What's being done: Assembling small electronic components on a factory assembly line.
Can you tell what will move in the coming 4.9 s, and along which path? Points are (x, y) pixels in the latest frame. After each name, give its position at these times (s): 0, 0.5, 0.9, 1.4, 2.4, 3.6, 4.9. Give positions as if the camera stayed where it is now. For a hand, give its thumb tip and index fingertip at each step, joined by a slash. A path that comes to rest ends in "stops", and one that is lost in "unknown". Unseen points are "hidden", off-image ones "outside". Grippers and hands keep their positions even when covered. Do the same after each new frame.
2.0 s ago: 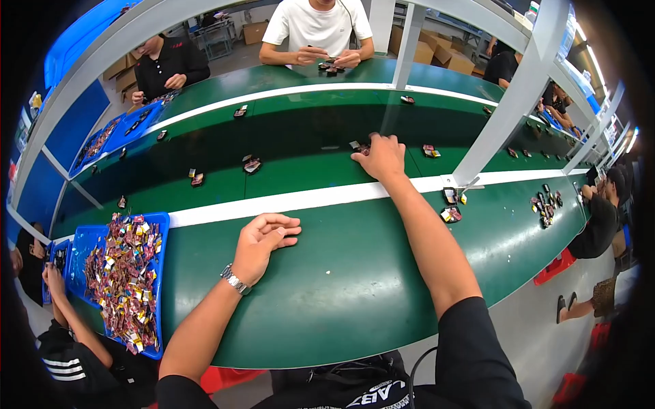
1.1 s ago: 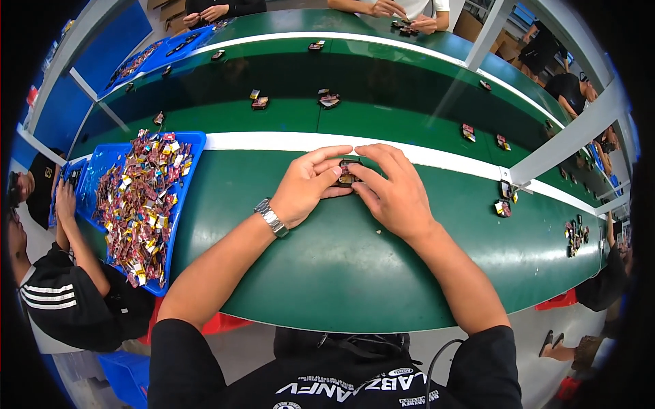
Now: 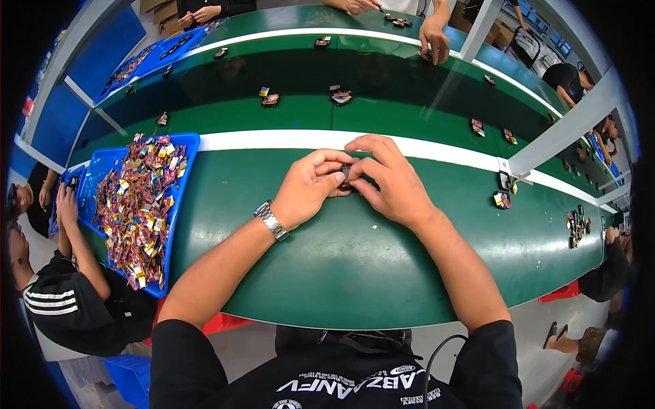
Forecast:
black plastic housing with wired components: (347, 175) (357, 168) (385, 176) (387, 165) (352, 169) (349, 168) (511, 119)
black plastic housing with wired components: (341, 96) (341, 96) (341, 96) (341, 96) (341, 96) (341, 96) (424, 106)
left hand: (342, 174)/(350, 159) (346, 174)/(352, 155) (336, 185)/(344, 167) (332, 174)/(341, 159) (334, 172)/(337, 162) (338, 171)/(344, 159) (335, 169)/(345, 157)
right hand: (358, 182)/(360, 176) (360, 181)/(358, 173) (350, 187)/(349, 181) (347, 183)/(347, 176) (352, 184)/(348, 170) (355, 178)/(352, 168) (414, 115)/(434, 97)

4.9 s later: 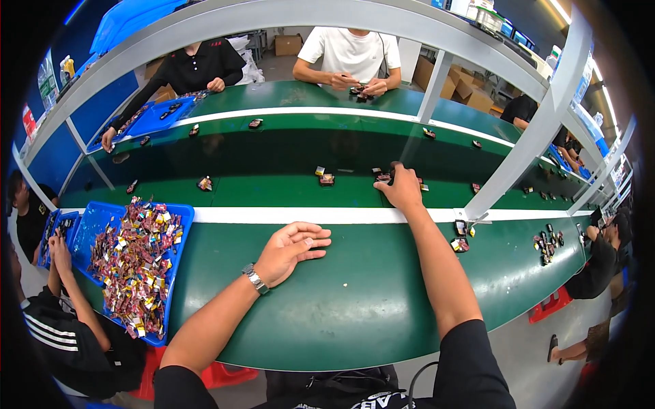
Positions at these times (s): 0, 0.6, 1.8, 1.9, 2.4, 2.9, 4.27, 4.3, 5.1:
black plastic housing with wired components: (384, 177) (323, 264) (325, 259) (326, 257) (328, 250) (332, 250) (334, 245) (332, 244) (328, 247)
left hand: (310, 239)/(318, 229) (312, 240)/(333, 245) (318, 259)/(328, 246) (318, 258)/(326, 245) (317, 256)/(321, 238) (316, 250)/(319, 238) (311, 246)/(314, 235) (311, 245)/(314, 233) (315, 245)/(319, 235)
right hand: (377, 184)/(394, 165) (337, 277)/(317, 226) (335, 269)/(336, 264) (333, 270)/(337, 265) (329, 258)/(328, 254) (328, 257)/(326, 253) (323, 257)/(318, 246) (323, 257)/(318, 246) (330, 252)/(327, 245)

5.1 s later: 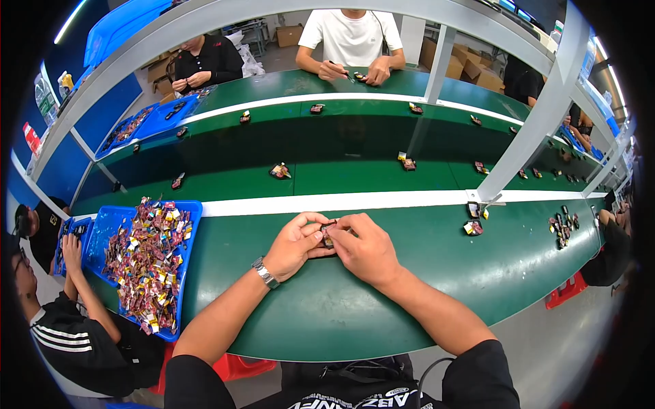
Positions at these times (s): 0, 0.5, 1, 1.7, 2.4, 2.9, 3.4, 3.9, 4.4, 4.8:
black plastic housing with wired components: (329, 235) (331, 234) (334, 241) (383, 183) stops
black plastic housing with wired components: (408, 163) (408, 163) (408, 163) (423, 162) (338, 214) (312, 235) (318, 230) (322, 233) stops
left hand: (322, 232)/(326, 223) (321, 231)/(325, 222) (321, 232)/(323, 225) (321, 232)/(327, 223) (300, 206)/(320, 210) (315, 221)/(325, 209) (317, 224)/(323, 212) (322, 233)/(327, 217) (316, 229)/(322, 217) (315, 229)/(322, 219)
right hand: (338, 239)/(334, 232) (335, 239)/(337, 238) (333, 233)/(333, 226) (417, 163)/(436, 158) (359, 218)/(353, 183) (329, 231)/(326, 218) (333, 234)/(328, 227) (331, 234)/(331, 232) (327, 235)/(326, 231) (327, 237)/(323, 232)

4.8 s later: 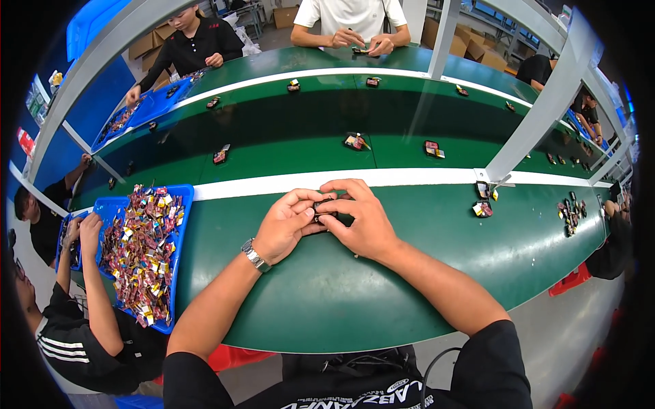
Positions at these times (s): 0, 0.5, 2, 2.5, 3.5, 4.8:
black plastic housing with wired components: (323, 211) (325, 209) (321, 210) (325, 208) (398, 143) (398, 143)
black plastic housing with wired components: (356, 142) (356, 142) (356, 142) (356, 142) (395, 144) (315, 215)
left hand: (313, 209)/(320, 198) (308, 208)/(314, 196) (317, 207)/(321, 196) (310, 203)/(311, 186) (316, 201)/(324, 192) (316, 205)/(321, 198)
right hand: (325, 218)/(321, 212) (325, 219)/(321, 208) (329, 211)/(329, 207) (317, 221)/(318, 200) (400, 153)/(413, 126) (333, 222)/(326, 210)

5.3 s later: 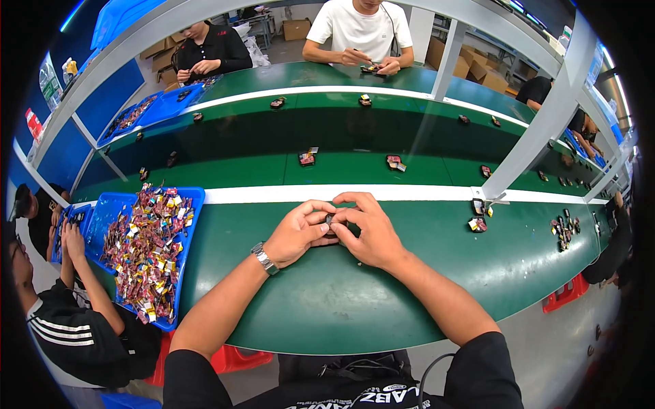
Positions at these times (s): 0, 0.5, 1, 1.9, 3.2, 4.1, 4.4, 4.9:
black plastic housing with wired components: (332, 224) (334, 224) (335, 223) (333, 218) (330, 218) (329, 189) (326, 154) (332, 165)
black plastic housing with wired components: (307, 157) (307, 157) (307, 157) (307, 157) (307, 157) (307, 157) (402, 155) (326, 217)
left hand: (329, 227)/(334, 211) (326, 222)/(331, 212) (324, 222)/(328, 212) (322, 219)/(325, 208) (324, 215)/(329, 206) (320, 178)/(322, 172) (317, 148)/(318, 144) (315, 193)/(330, 203)
right hand: (338, 227)/(338, 223) (335, 231)/(336, 226) (335, 231)/(331, 222) (334, 229)/(329, 220) (338, 224)/(338, 217) (374, 166)/(395, 153) (367, 161)/(385, 153) (342, 225)/(336, 200)

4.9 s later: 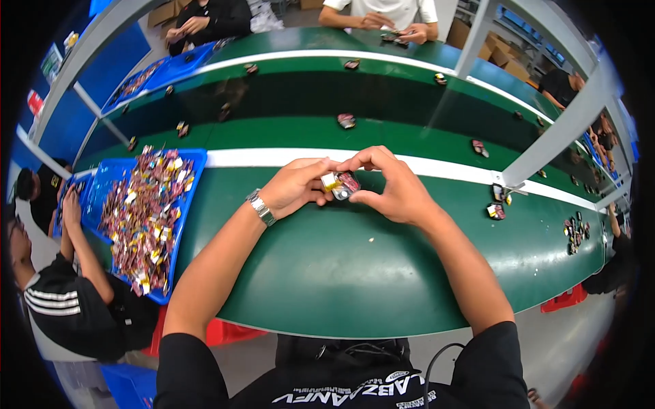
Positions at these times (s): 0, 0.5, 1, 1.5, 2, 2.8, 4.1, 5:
black plastic housing with wired components: (342, 185) (316, 214) (328, 213) (328, 210) (338, 210) (344, 206) (346, 204) (339, 202)
left hand: (327, 158)/(343, 171) (330, 190)/(341, 178) (334, 196)/(344, 183) (332, 200)/(343, 181) (331, 203)/(342, 186) (329, 201)/(341, 187) stops
right hand: (355, 196)/(350, 167) (349, 199)/(340, 188) (351, 207)/(356, 201) (347, 206)/(345, 200) (343, 214)/(344, 210) (341, 211)/(337, 202) (345, 203)/(344, 195) (342, 203)/(344, 197)

